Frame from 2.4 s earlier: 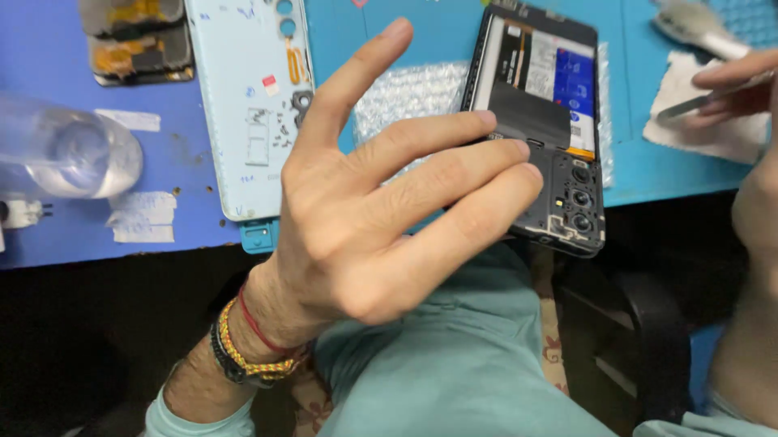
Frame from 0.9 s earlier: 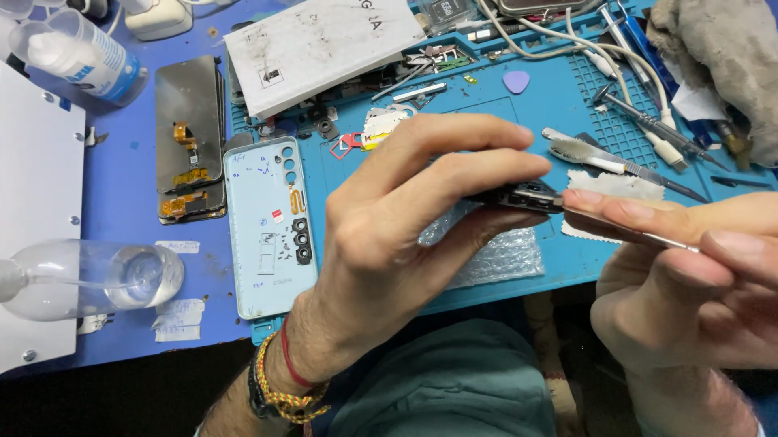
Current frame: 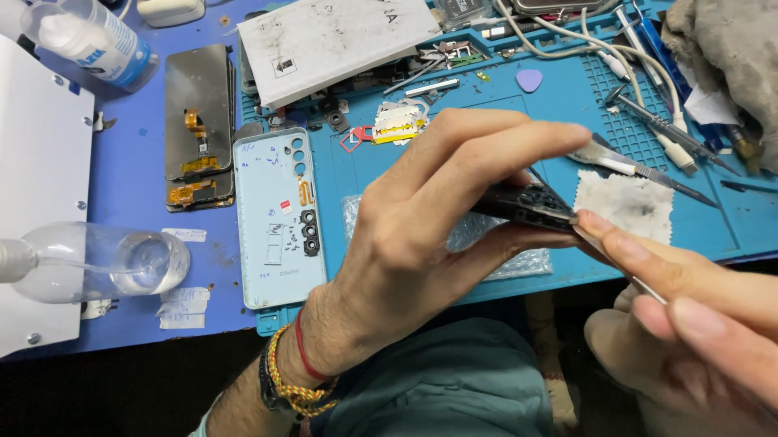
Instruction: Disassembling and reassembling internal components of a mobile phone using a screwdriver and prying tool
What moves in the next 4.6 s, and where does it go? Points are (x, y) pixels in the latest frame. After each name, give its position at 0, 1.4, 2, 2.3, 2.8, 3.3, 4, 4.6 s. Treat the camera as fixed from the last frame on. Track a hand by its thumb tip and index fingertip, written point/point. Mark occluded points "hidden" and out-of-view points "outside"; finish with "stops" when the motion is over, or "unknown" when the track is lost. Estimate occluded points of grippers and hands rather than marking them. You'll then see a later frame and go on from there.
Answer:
opened black smartphone: (517, 204) (434, 195) (399, 192) (407, 192) (465, 186) (509, 180) (446, 209) (452, 246)
metal prying tool: (644, 288) (504, 316) (505, 251) (520, 264) (654, 232) (655, 266) (528, 362) (513, 420)
black plastic motherboard cover: hidden (401, 230) (365, 223) (380, 227) (471, 195) (523, 191) (444, 249) (437, 298)
left hand: (566, 228)/(572, 139) (402, 269)/(382, 221) (390, 257)/(359, 210) (411, 260)/(381, 213) (528, 224)/(469, 142) (565, 229)/(490, 245) (482, 301)/(404, 327) (424, 362)/(439, 299)
right hand: (611, 304)/(675, 284) (494, 331)/(458, 275) (508, 276)/(515, 252) (537, 314)/(526, 273) (670, 239)/(605, 197) (660, 345)/(676, 281) (526, 366)/(520, 318) (505, 410)/(490, 377)

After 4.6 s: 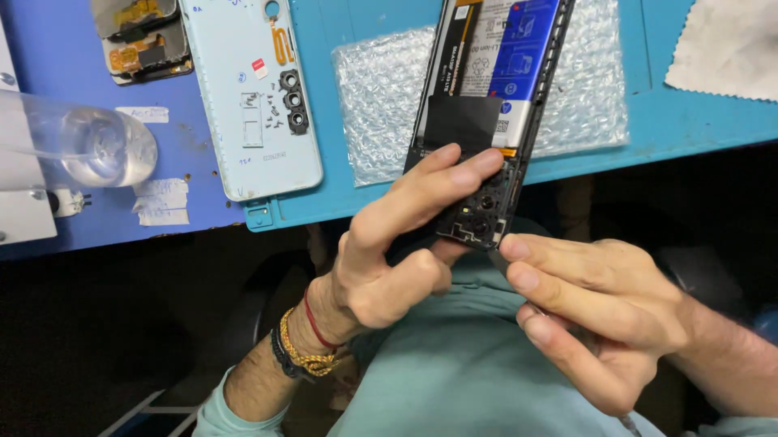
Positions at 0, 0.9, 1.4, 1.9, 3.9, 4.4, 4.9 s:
opened black smartphone: (486, 109) (492, 123) (496, 128) (498, 125) (499, 53) (475, 85) (449, 94)
metal prying tool: (547, 322) (560, 327) (571, 329) (569, 328) (697, 262) (562, 301) (527, 303)
black plastic motherboard cover: (462, 182) (484, 178) (492, 176) (492, 173) (488, 117) (450, 147) (425, 152)
left hand: (442, 259)/(465, 181) (478, 232)/(487, 174) (461, 250)/(503, 180) (456, 246)/(501, 181) (458, 191)/(478, 138) (412, 221)/(438, 172) (383, 225)/(407, 179)
right hand: (537, 311)/(523, 275) (533, 301)/(529, 263) (543, 297)/(544, 265) (540, 292)/(542, 258) (676, 246)/(630, 202) (526, 309)/(544, 245) (521, 309)/(504, 252)

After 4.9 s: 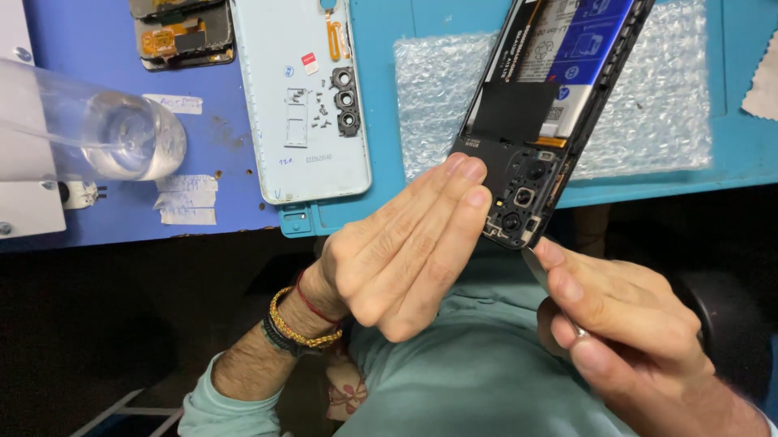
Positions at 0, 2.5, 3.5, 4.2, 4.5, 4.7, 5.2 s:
opened black smartphone: (541, 109) (558, 96) (548, 125) (544, 131) stops
metal prying tool: (581, 333) outside (668, 163) (665, 166) (658, 171) stops
black plastic motherboard cover: (504, 170) (520, 169) (456, 131) (418, 91) (208, 40) (183, 41) (247, 15)
left hand: (453, 246)/(479, 197) (569, 210)/(487, 62) (466, 231)/(419, 5) (427, 188)/outside (313, 111)/outside (284, 109)/outside (277, 80)/outside
right hand: (571, 337)/(557, 277) (736, 32)/outside (563, 207)/(600, 51) (568, 209)/(599, 52) (573, 214)/(592, 55) (584, 215)/(593, 49) (580, 211)/(595, 52)

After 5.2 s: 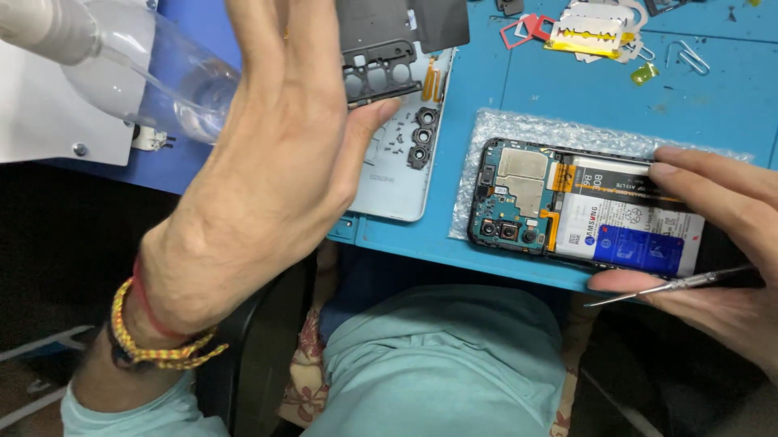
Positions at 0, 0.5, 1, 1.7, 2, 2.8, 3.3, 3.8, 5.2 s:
opened black smartphone: (596, 209) (596, 209) (596, 209) (596, 209) (596, 209) (581, 209) (599, 208) (721, 208) (624, 185)
metal prying tool: (687, 282) (753, 265) (543, 184) outside outside outside outside outside outside
black plastic motherboard cover: (389, 36) (460, 79) (403, 31) (394, 34) (406, 53) stops
left hand: (391, 97)/outside (464, 174)/(397, 2) (472, 170)/outside (365, 346)/(381, 375) (465, 378)/(495, 368) (564, 281)/(690, 179) (657, 240)/(736, 208) (618, 198)/(695, 198) (679, 214)/(715, 205)
right hand: (607, 292)/(667, 162) (664, 192)/(702, 107) (497, 60)/(512, 65) (443, 20)/(451, 50) outside outside outside outside outside

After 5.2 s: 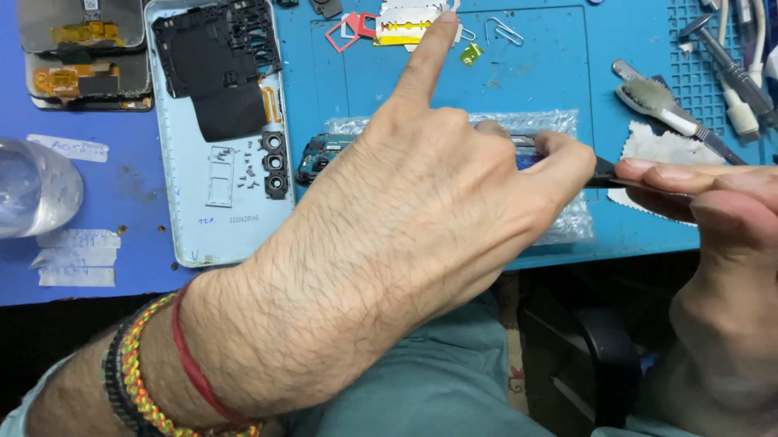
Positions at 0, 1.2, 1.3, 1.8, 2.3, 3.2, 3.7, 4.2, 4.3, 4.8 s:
opened black smartphone: (468, 158) (438, 189) (439, 186) (443, 193) (454, 242) (444, 278) (443, 280) (437, 278) (433, 276) (427, 276)
metal prying tool: (693, 200) (702, 229) (694, 218) (674, 208) (660, 211) (602, 222) (591, 234) (588, 225) (573, 232) (563, 271)
left hand: (514, 176)/(540, 160) (489, 181)/(508, 181) (491, 176)/(501, 174) (407, 309)/(402, 183) (455, 345)/(456, 327) (462, 302)/(472, 284) (452, 300)/(468, 278) (462, 304)/(458, 274) (455, 304)/(456, 274) (424, 311)/(452, 272)
right hand: (732, 183)/(675, 174) (743, 240)/(684, 207) (741, 225)/(677, 198) (716, 215)/(687, 194) (687, 219)/(673, 201) (597, 206)/(575, 221) (586, 230)/(591, 239) (575, 216)/(548, 217) (596, 248)/(585, 218) (557, 301)/(550, 263)

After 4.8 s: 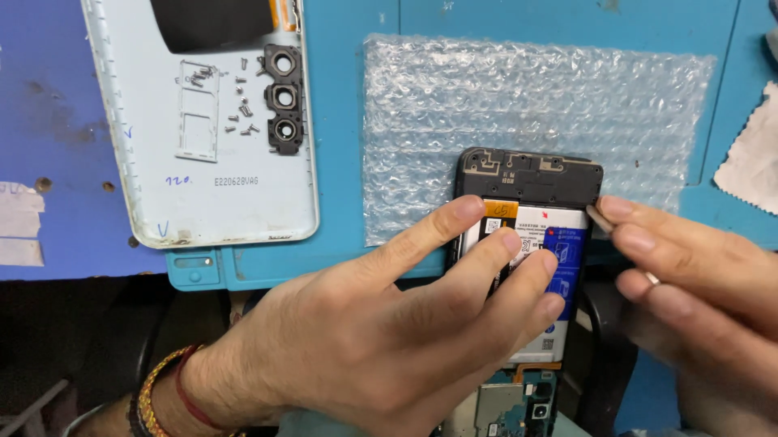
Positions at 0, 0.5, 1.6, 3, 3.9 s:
opened black smartphone: (517, 294) (515, 291) (510, 287) (505, 291) (501, 277)
metal prying tool: (650, 277) (683, 234) (694, 227) (631, 273) (687, 266)
left hand: (518, 346)/(549, 288) (546, 335)/(549, 286) (546, 329)/(539, 276) (542, 328)/(536, 280) (539, 413)/(590, 381)
right hand: (632, 309)/(638, 267) (692, 242)/(718, 242) (700, 223)/(692, 224) (622, 313)/(622, 276) (664, 263)/(657, 262)

